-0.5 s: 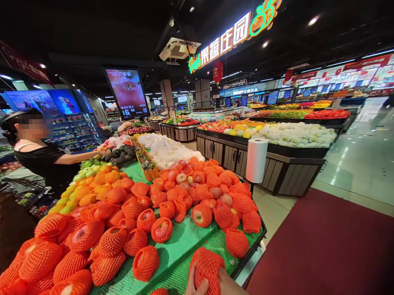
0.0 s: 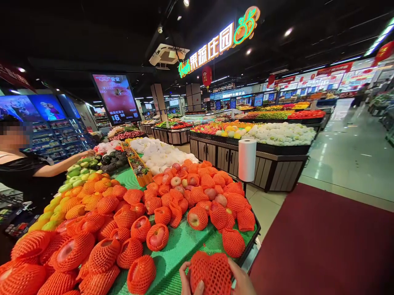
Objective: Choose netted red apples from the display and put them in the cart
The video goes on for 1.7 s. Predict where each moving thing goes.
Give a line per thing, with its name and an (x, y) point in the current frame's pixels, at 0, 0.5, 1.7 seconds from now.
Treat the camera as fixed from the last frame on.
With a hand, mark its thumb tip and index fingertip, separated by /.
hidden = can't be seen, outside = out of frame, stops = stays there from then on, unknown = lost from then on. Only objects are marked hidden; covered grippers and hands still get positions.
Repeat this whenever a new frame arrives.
red apple in orange foam net: (211, 275) (221, 270) (186, 229)
right hand: (222, 282)/(212, 261) (223, 286)/(225, 253) outside/(218, 285)

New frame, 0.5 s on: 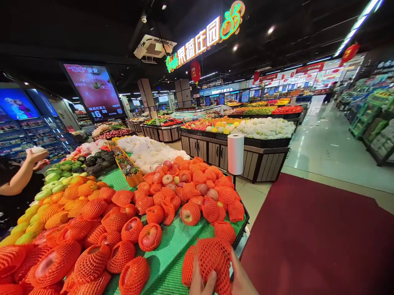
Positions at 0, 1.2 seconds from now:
red apple in orange foam net: (214, 262) (179, 227)
left hand: (212, 268)/(202, 253) (178, 227)/(169, 221)
right hand: (216, 277)/(218, 245) (219, 287)/(212, 277)

